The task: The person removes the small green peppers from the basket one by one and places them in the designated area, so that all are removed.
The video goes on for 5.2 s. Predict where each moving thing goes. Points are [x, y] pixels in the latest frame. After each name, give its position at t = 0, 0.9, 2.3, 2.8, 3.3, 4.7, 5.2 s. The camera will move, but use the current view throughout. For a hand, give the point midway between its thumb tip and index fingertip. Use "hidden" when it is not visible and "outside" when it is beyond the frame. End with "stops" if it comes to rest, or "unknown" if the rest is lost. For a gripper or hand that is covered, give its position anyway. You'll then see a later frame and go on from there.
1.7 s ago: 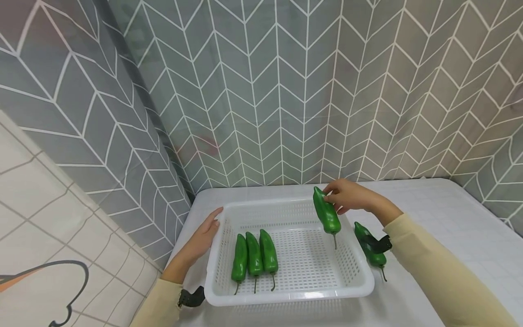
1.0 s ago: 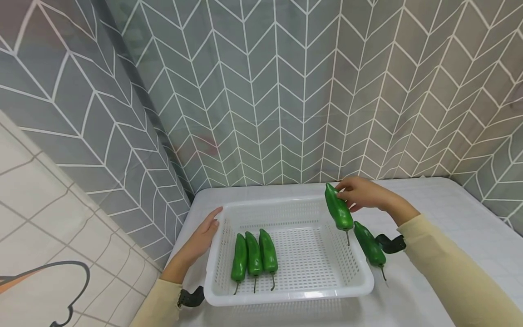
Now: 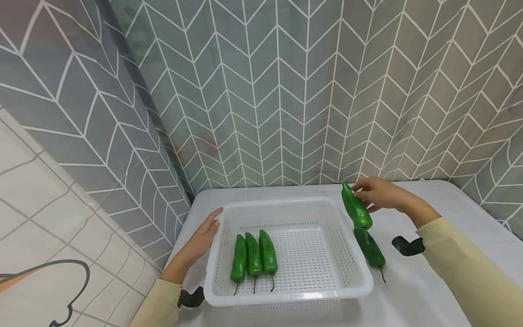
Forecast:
small green pepper: [356, 208] [370, 213] [382, 231] [384, 234] [383, 239] [380, 242] [377, 242]
right hand: [353, 195] [369, 200] [381, 218] [383, 222] [381, 227] [380, 227] [377, 220]

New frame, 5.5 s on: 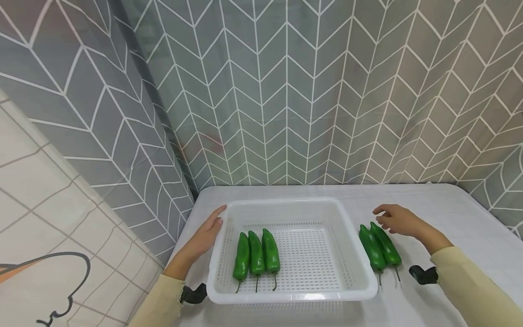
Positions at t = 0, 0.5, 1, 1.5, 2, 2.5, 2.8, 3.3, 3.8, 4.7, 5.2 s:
right hand: [377, 218] [366, 213] [353, 206] [346, 198] [338, 192] [330, 190] [325, 189] [315, 191] [303, 196] [292, 206] [287, 212]

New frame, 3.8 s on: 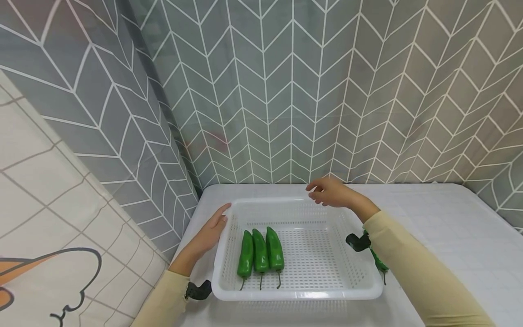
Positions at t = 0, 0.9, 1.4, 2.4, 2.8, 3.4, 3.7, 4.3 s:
right hand: [308, 195] [297, 205] [291, 210] [281, 226] [279, 230] [274, 240] stops

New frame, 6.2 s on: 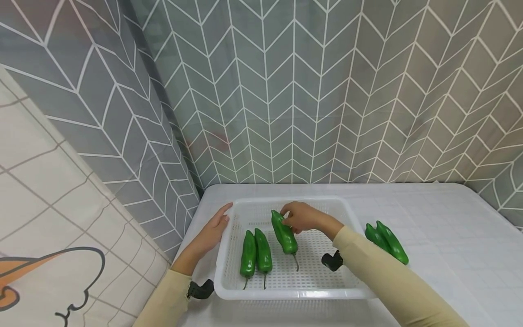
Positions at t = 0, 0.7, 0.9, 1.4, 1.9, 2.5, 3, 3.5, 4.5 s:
small green pepper: [284, 233] [289, 228] [291, 226] [294, 224] [299, 222] [306, 220] [311, 217] [316, 216] [332, 213]
right hand: [280, 222] [285, 216] [287, 215] [291, 212] [297, 211] [303, 209] [310, 206] [315, 204] [331, 201]

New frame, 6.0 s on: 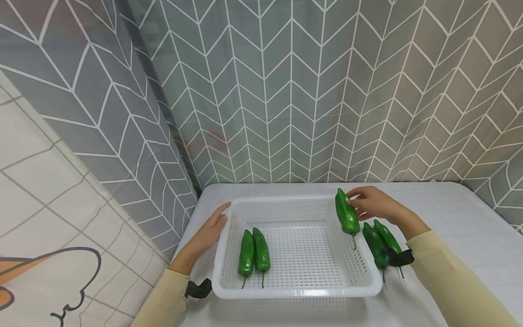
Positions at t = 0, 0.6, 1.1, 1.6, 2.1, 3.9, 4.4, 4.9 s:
small green pepper: [346, 213] [357, 214] [367, 216] [377, 219] [391, 224] hidden hidden [404, 243]
right hand: [348, 201] [358, 202] [368, 204] [378, 207] [393, 211] unknown

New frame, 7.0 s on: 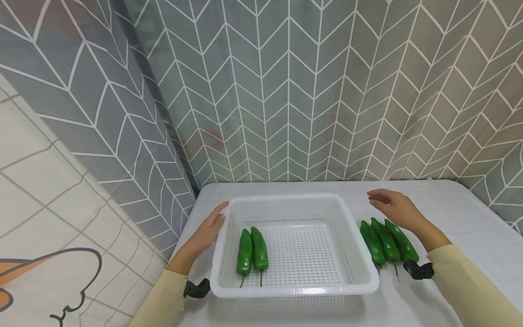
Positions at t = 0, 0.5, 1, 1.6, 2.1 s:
right hand: [371, 199] [365, 194] [355, 189] [346, 184] [341, 182]

